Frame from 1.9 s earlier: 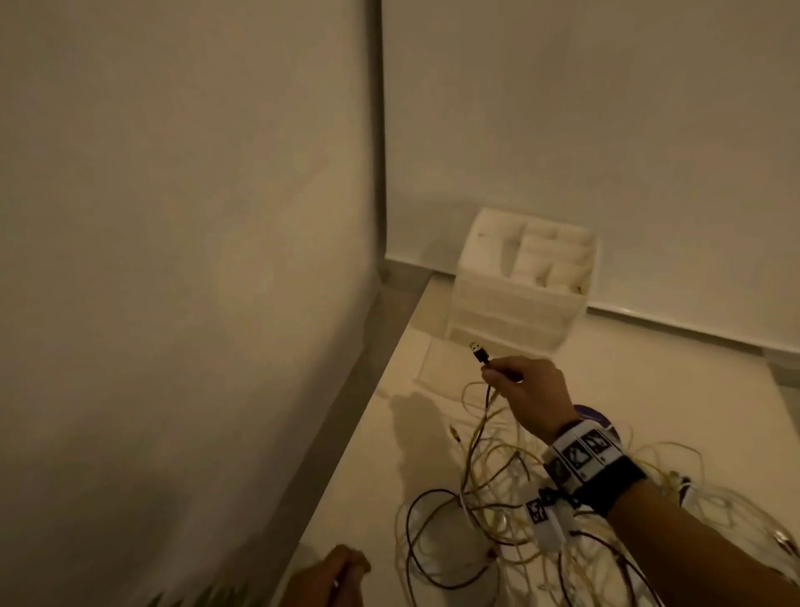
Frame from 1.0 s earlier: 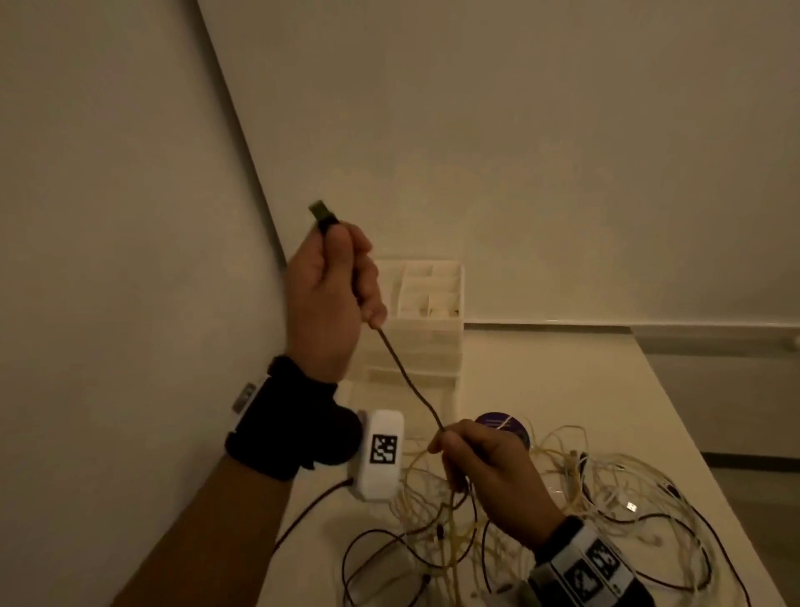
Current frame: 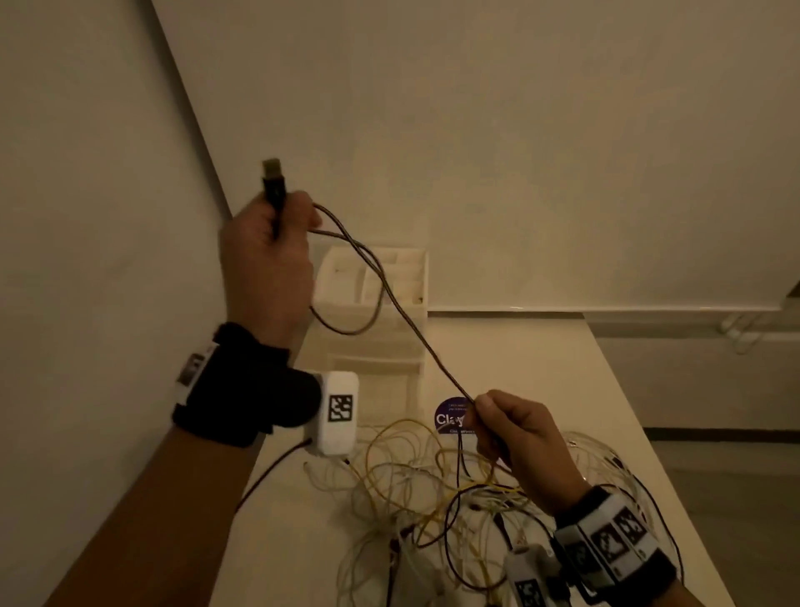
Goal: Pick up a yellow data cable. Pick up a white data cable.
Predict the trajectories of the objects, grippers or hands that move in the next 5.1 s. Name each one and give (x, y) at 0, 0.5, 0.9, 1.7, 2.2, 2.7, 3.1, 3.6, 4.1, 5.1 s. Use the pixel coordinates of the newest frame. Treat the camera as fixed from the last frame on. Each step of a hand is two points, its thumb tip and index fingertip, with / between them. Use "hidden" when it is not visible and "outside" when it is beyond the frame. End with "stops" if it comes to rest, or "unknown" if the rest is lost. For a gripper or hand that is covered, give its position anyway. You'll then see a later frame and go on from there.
black braided data cable: (379, 273) (448, 372) (420, 364) outside outside outside outside (433, 500) (419, 465) (404, 459)
yellow data cable: (412, 469) (412, 469) (412, 469) (412, 469) outside (467, 578) (489, 515) (473, 466) (445, 391) (471, 356)
left hand: (298, 189)/(317, 224) (430, 350)/(438, 314) (381, 327)/(382, 336) (311, 479)/(329, 515) (395, 582)/outside (396, 529)/(391, 570) (414, 457)/(432, 481) (475, 369)/(481, 353) (413, 309)/(436, 336) (441, 302)/(447, 329)
right hand: (480, 393)/(471, 430) (472, 378)/(475, 416) (477, 468)/(462, 497) unknown

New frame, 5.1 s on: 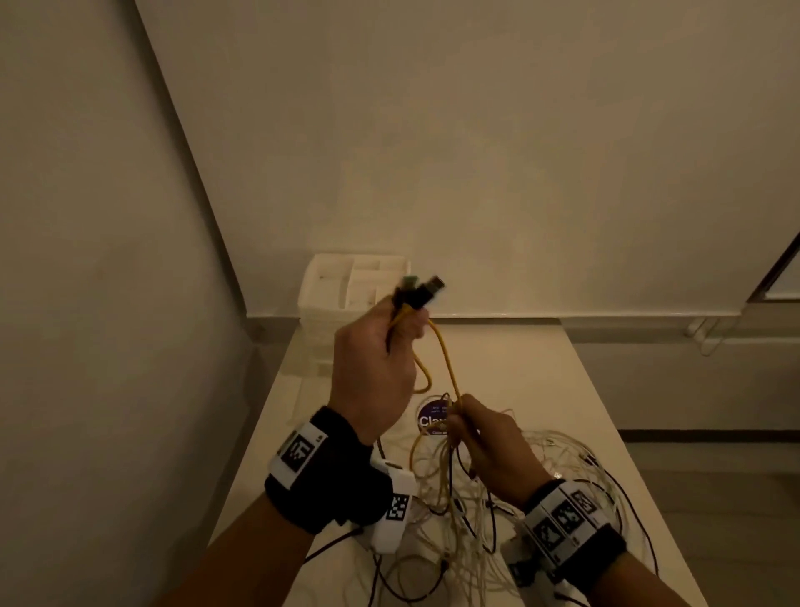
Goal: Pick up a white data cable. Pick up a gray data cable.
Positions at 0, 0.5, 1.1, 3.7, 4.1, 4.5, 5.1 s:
black braided data cable: (380, 448) hidden hidden hidden outside outside (402, 532)
yellow data cable: (444, 353) (412, 304) (428, 345) hidden outside (378, 592) (411, 531)
white data cable: hidden hidden hidden (481, 600) (486, 571) (483, 569) (525, 474)
left hand: (414, 302)/(420, 327) (435, 362)/(445, 326) (381, 272)/(389, 283) unknown
right hand: (448, 418)/(451, 434) (455, 383)/(445, 401) (457, 427)/(449, 447) unknown

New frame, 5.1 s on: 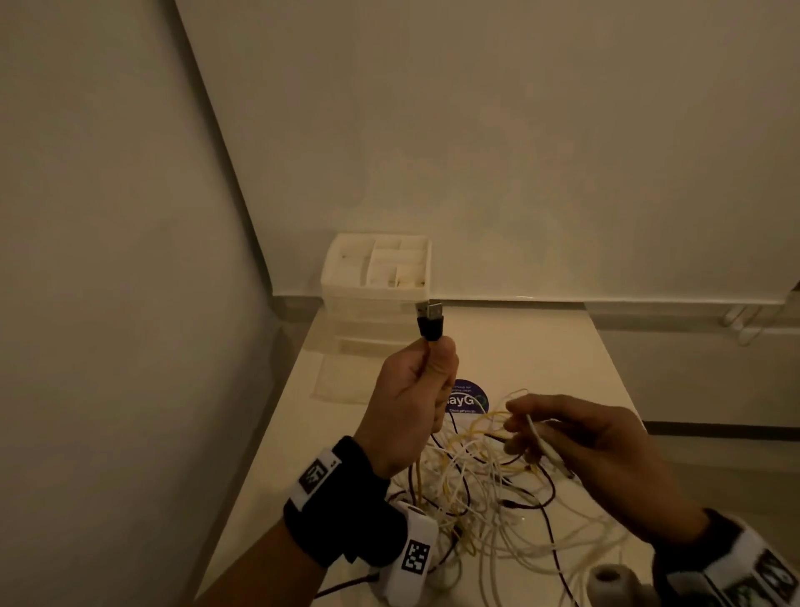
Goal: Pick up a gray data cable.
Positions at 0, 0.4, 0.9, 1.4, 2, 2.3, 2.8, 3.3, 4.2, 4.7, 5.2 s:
black braided data cable: (411, 478) (414, 470) (400, 462) (320, 526) (395, 428) (342, 390) (347, 449) (353, 515) (327, 556) hidden hidden
yellow data cable: (420, 478) (433, 328) (419, 308) (353, 423) (402, 428) (348, 389) (483, 361) (370, 268) (396, 330) hidden hidden
white data cable: (531, 432) (453, 324) (430, 361) (419, 382) (473, 343) (416, 330) (440, 323) (439, 329) (439, 400) hidden hidden
left hand: (445, 338)/(445, 379) (453, 326)/(459, 357) (414, 309)/(446, 338) (400, 290)/(415, 319) (447, 307)/(443, 337) (348, 255)/(356, 280) (479, 357)/(487, 363) (381, 264)/(382, 278) (408, 326)/(409, 329) unknown
right hand: (537, 424)/(512, 414) (456, 356)/(442, 374) (436, 386)/(428, 349) (474, 420)/(479, 450) (504, 382)/(486, 407) (493, 408)/(492, 438) (496, 356)/(504, 395) (509, 405)/(499, 433) (480, 541)/(469, 562) unknown

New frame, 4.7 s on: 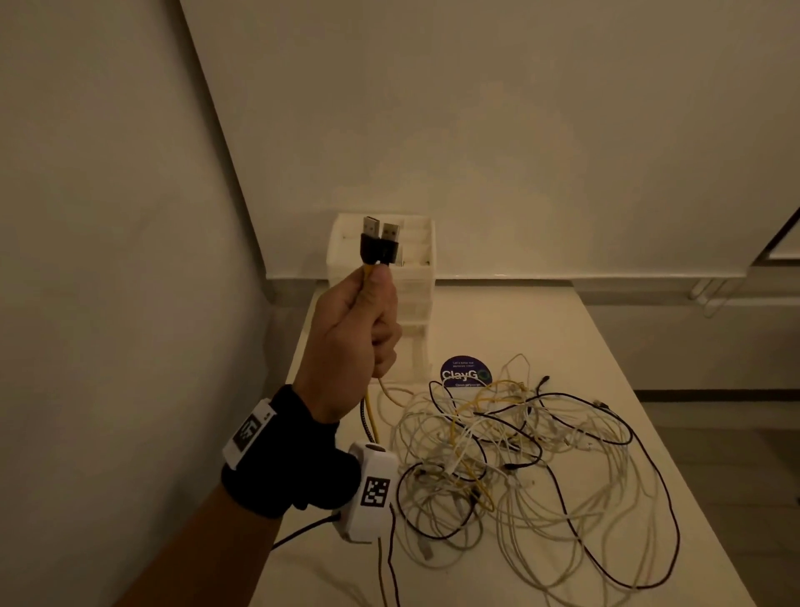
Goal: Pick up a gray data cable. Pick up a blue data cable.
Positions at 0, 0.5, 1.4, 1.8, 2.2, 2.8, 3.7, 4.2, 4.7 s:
black braided data cable: hidden hidden (370, 509) (362, 563) (329, 543) (394, 474) (468, 411) (455, 455) (439, 507)
yellow data cable: hidden hidden (367, 494) (349, 525) (342, 540) (401, 469) (452, 255) (497, 319) (480, 267)
white data cable: hidden hidden (376, 516) (377, 559) (366, 559) (410, 468) (419, 261) (475, 295) (451, 243)
gray data cable: (428, 532) (428, 532) (428, 532) (428, 532) (421, 504) (478, 414) (486, 332) (502, 377) (512, 305)

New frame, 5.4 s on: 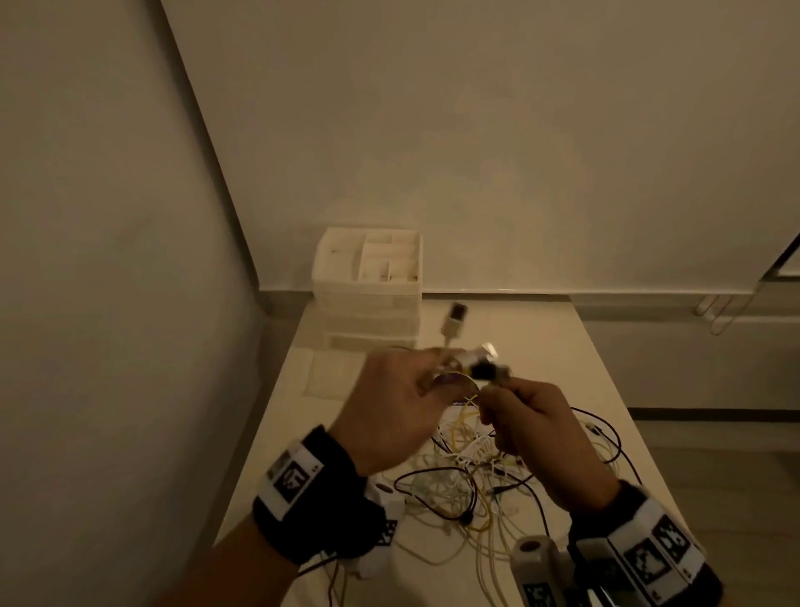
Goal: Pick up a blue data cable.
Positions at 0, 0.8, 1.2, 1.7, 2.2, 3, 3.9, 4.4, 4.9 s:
black braided data cable: (356, 548) (348, 537) (357, 526) (369, 510) (364, 535) (355, 578) hidden hidden (336, 580)
yellow data cable: (472, 370) (357, 263) (468, 342) (328, 213) (474, 355) (375, 291) (336, 439) (308, 548) (329, 552)
white data cable: (450, 333) (330, 249) (447, 318) (299, 206) (458, 327) (341, 270) (324, 332) (313, 372) (272, 340)
gray data cable: (462, 378) (413, 344) (454, 429) (422, 304) (474, 411) (447, 317) (366, 446) (293, 565) (328, 580)
left hand: (466, 376)/(473, 376) (374, 267)/(373, 265) (481, 350)/(478, 361) (349, 216)/(360, 229) (481, 367)/(484, 361) (389, 294)/(378, 326) unknown
right hand: (488, 392)/(493, 429) (495, 413)/(494, 444) (497, 341)/(484, 370) (501, 406)/(495, 436) (502, 355)/(499, 392) (512, 427)/(498, 440) unknown

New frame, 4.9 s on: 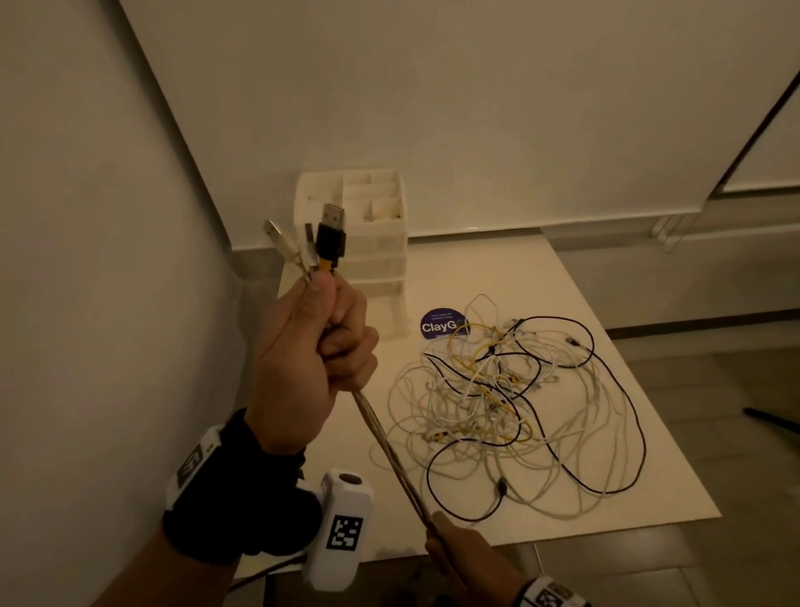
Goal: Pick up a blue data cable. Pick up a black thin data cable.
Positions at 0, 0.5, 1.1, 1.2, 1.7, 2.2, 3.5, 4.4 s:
black braided data cable: (392, 461) (435, 467) hidden hidden hidden hidden hidden hidden
yellow data cable: (381, 441) (421, 443) (424, 414) (439, 409) (506, 272) (414, 310) (371, 196) (427, 205)
white data cable: (298, 260) (356, 271) (393, 278) (413, 271) (477, 260) (340, 171) (354, 181) (416, 184)
gray data cable: (390, 456) (441, 465) (430, 424) (445, 417) (481, 410) (424, 318) (385, 316) (418, 320)
dark blue data cable: (481, 442) (480, 443) (510, 380) (510, 335) (496, 276) (454, 311) (431, 239) (455, 235)
left hand: (336, 276)/(341, 329) (387, 285)/(384, 336) (418, 291)/(428, 331) (444, 285)/(450, 318) (511, 269)/(514, 296) (363, 178)/(388, 219) (380, 194)/(381, 202) (435, 209)/(437, 208)
right hand: (424, 518)/(431, 552) (500, 497)/(504, 522) (510, 386)/(494, 399) (507, 346)/(489, 361) (490, 307)/(475, 321) (495, 348)/(488, 373) (495, 309)/(491, 329) (502, 298)/(492, 321)

